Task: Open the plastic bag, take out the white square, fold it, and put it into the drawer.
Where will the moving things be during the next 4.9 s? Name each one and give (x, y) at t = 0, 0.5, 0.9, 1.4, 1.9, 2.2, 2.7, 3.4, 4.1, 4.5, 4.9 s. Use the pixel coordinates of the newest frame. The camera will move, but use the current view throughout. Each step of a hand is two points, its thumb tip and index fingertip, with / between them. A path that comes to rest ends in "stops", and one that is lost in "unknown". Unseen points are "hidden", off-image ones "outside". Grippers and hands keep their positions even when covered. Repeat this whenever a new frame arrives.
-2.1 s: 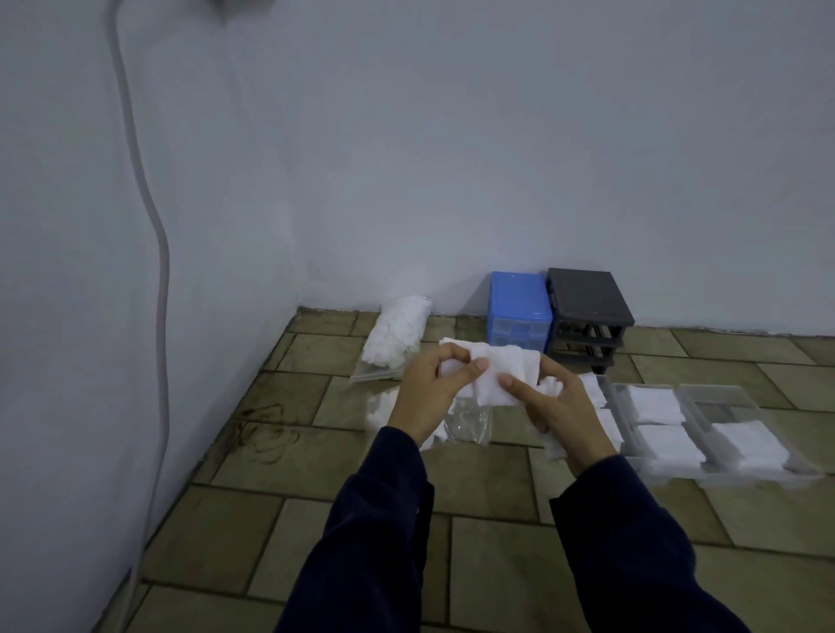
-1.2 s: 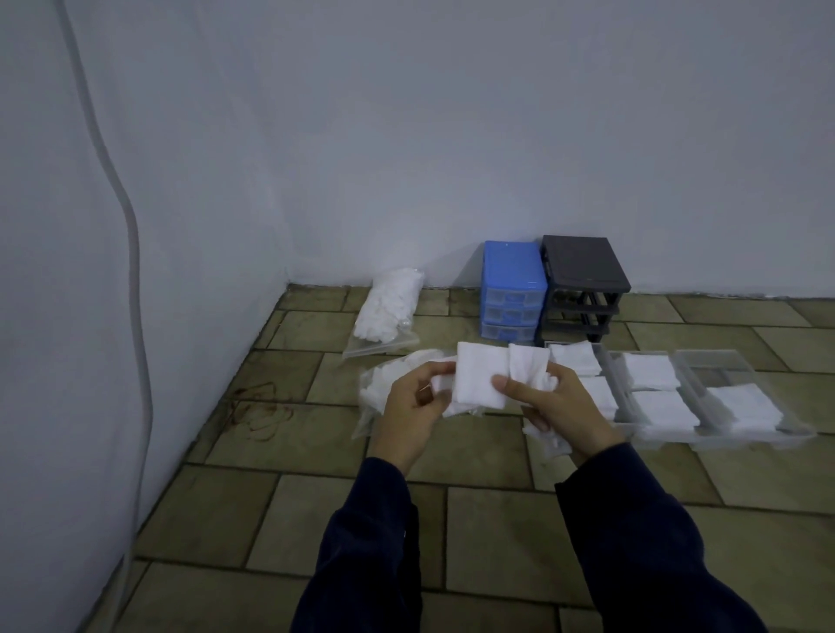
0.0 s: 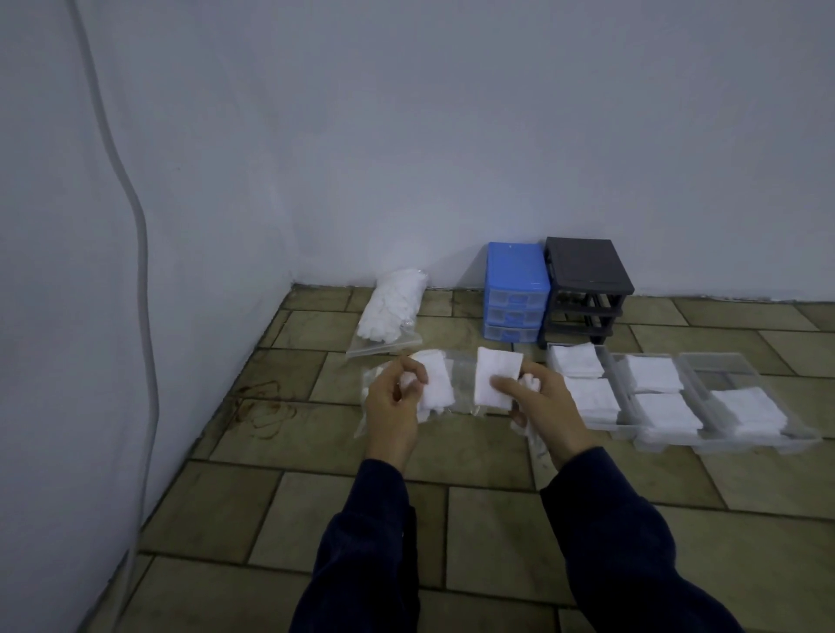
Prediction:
stack of white cotton squares: (434, 381) (469, 387) (462, 390) (449, 386) (465, 391) (471, 390) (482, 386) (472, 396) (476, 394) (458, 389) (460, 388)
left hand: (418, 384)/(427, 382) (447, 372)/(464, 362) (456, 373)/(466, 362) (430, 379)/(451, 384) (454, 372)/(466, 368) (459, 390)/(469, 367) (449, 380)/(469, 367) (466, 388)/(473, 373) (469, 375)/(475, 377) (457, 372)/(458, 366) (442, 370)/(447, 371)
right hand: (491, 375)/(492, 379) (465, 389)/(501, 379) (479, 379)/(504, 367) (494, 380)/(500, 359) (488, 375)/(481, 358) (482, 381)/(473, 370) (488, 374)/(497, 385) (486, 379)/(495, 363) (475, 394)/(498, 355) (460, 391)/(472, 377) (473, 389)/(482, 383)

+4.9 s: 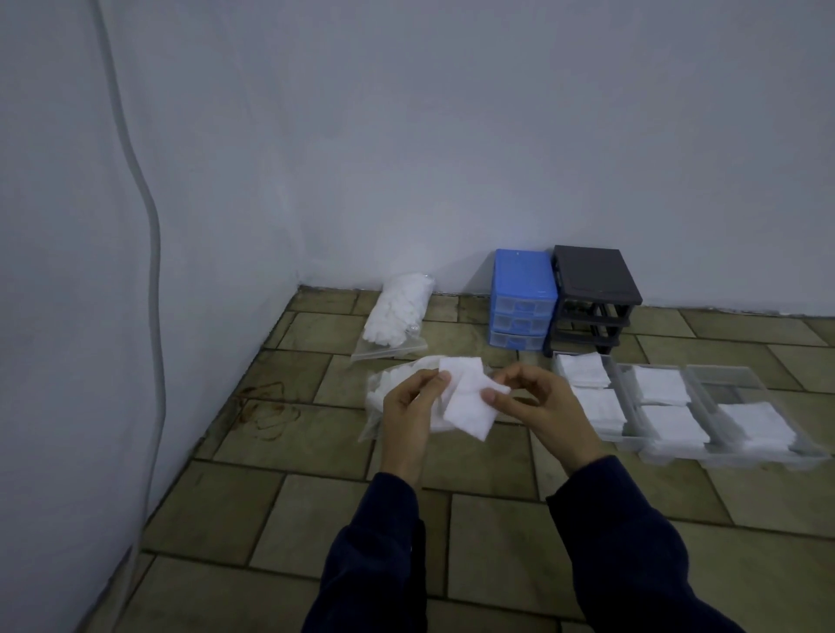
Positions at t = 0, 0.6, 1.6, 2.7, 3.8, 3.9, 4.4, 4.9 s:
stack of white cotton squares: (467, 395) (483, 404) (485, 394) (462, 389) (401, 391) stops
clear plastic zip bag: (391, 388) (391, 388) (391, 388) (391, 388) (444, 412) stops
left hand: (449, 377)/(454, 378) (469, 386)/(477, 378) (458, 390)/(471, 368) (466, 387)/(456, 364) (393, 385)/(399, 383) (393, 386)/(401, 385) (396, 389)/(401, 388) (398, 392)/(403, 386)
right hand: (480, 396)/(489, 391) (491, 388)/(506, 356) (498, 395)/(500, 382) (473, 395)/(476, 379) (467, 407)/(472, 391) (459, 404)/(467, 391) (448, 395)/(454, 397) (471, 402)/(472, 406)

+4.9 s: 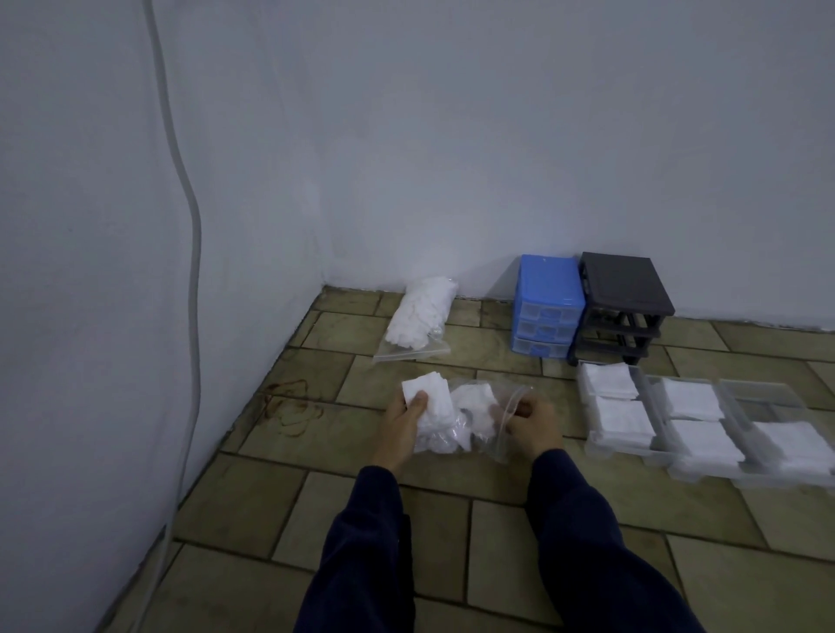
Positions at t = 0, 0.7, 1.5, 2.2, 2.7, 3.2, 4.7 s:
stack of white cotton squares: (428, 395) (433, 397) (450, 378) (480, 380) stops
left hand: (421, 394)/(425, 389) (430, 391)/(430, 388) (453, 372)/(457, 367) (468, 370)/(485, 364) (476, 373)/(481, 363) (473, 378)/(477, 368) (482, 375)/(483, 362)
right hand: (493, 408)/(494, 412) (531, 422)/(526, 403) (506, 376)/(503, 358) (488, 377)/(498, 355) (489, 377)/(504, 365) (483, 385)/(502, 367) (495, 381)/(502, 366)

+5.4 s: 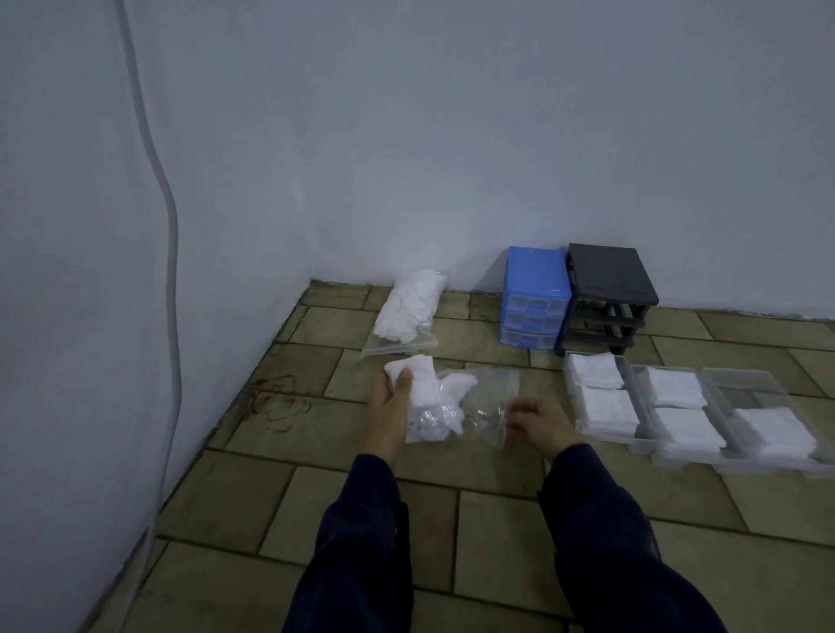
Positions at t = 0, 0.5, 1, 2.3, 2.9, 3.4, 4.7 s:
stack of white cotton squares: (415, 380) (424, 391) (425, 394) (446, 371) (472, 364) (473, 360) (460, 352)
clear plastic zip bag: (459, 405) (462, 423) stops
left hand: (407, 365)/(412, 365) (415, 375)/(420, 377) (416, 377)/(418, 375) (450, 358)/(446, 357) (457, 351)/(467, 345) (464, 349)/(479, 345) (468, 349)/(467, 336)
right hand: (506, 420)/(497, 411) (490, 415)/(497, 416) (481, 419)/(491, 418) (484, 365)/(519, 366) (469, 363)/(506, 346) (474, 356)/(497, 347) (462, 367)/(489, 344)

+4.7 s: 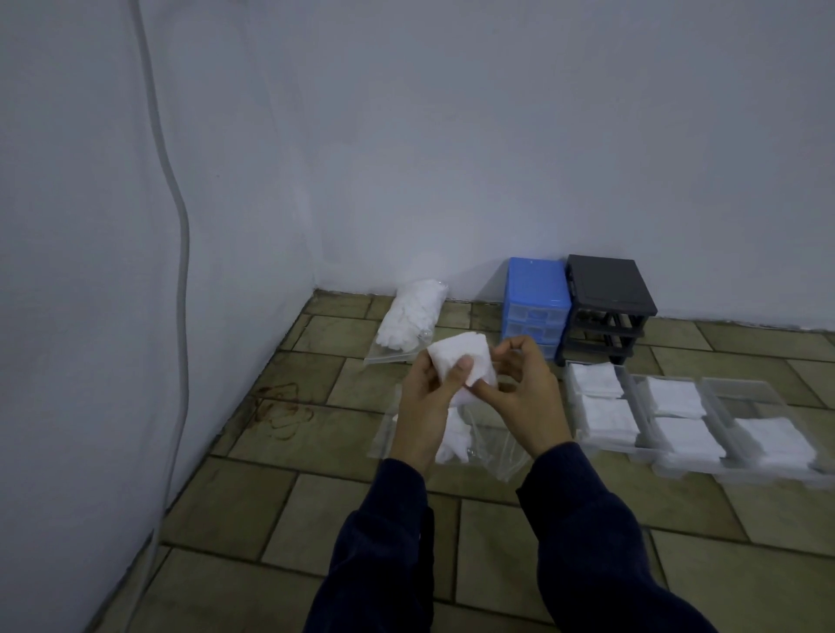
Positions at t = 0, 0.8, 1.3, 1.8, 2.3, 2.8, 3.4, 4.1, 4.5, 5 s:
stack of white cotton squares: (462, 360) (477, 362) (497, 371) (543, 382) (674, 407) (751, 391) (727, 403) (713, 392) (723, 392) (737, 392)
left hand: (469, 357)/(468, 344) (480, 386)/(445, 305) (490, 362)/(493, 340) (532, 360)/(541, 339) (667, 387)/(706, 401) (759, 387)/(796, 385) (729, 394)/(748, 391) (697, 371)/(723, 360) (704, 373)/(737, 359) (703, 377)/(753, 360)
right hand: (463, 375)/(491, 353) (477, 376)/(481, 337) (509, 363)/(507, 344) (565, 363)/(576, 359) (708, 391)/(702, 397) (790, 392)/(774, 381) (763, 393)/(742, 381) (746, 397)/(731, 377) unknown

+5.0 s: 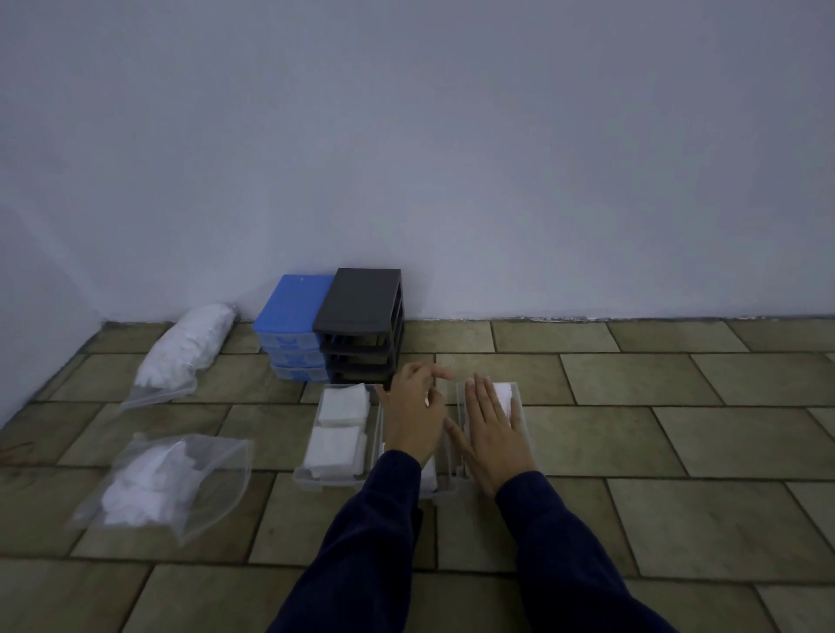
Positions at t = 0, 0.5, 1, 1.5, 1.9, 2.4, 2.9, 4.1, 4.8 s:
clear plastic zip bag: (167, 484) (167, 484) (167, 484) (191, 473) (184, 468) (183, 446) (170, 447) (128, 470) (133, 472)
loose bunch of white cotton squares: (150, 483) (150, 483) (150, 483) (150, 483) (163, 468) (178, 445) (153, 451) (213, 454) (206, 465)
left hand: (431, 394)/(457, 377) (352, 408)/(376, 397) (181, 446)/(206, 429) (157, 467)/(140, 441) (143, 444)/(153, 435) (160, 419)/(148, 396) (157, 421)/(164, 405) (184, 453)/(204, 413) (187, 465)/(205, 419)

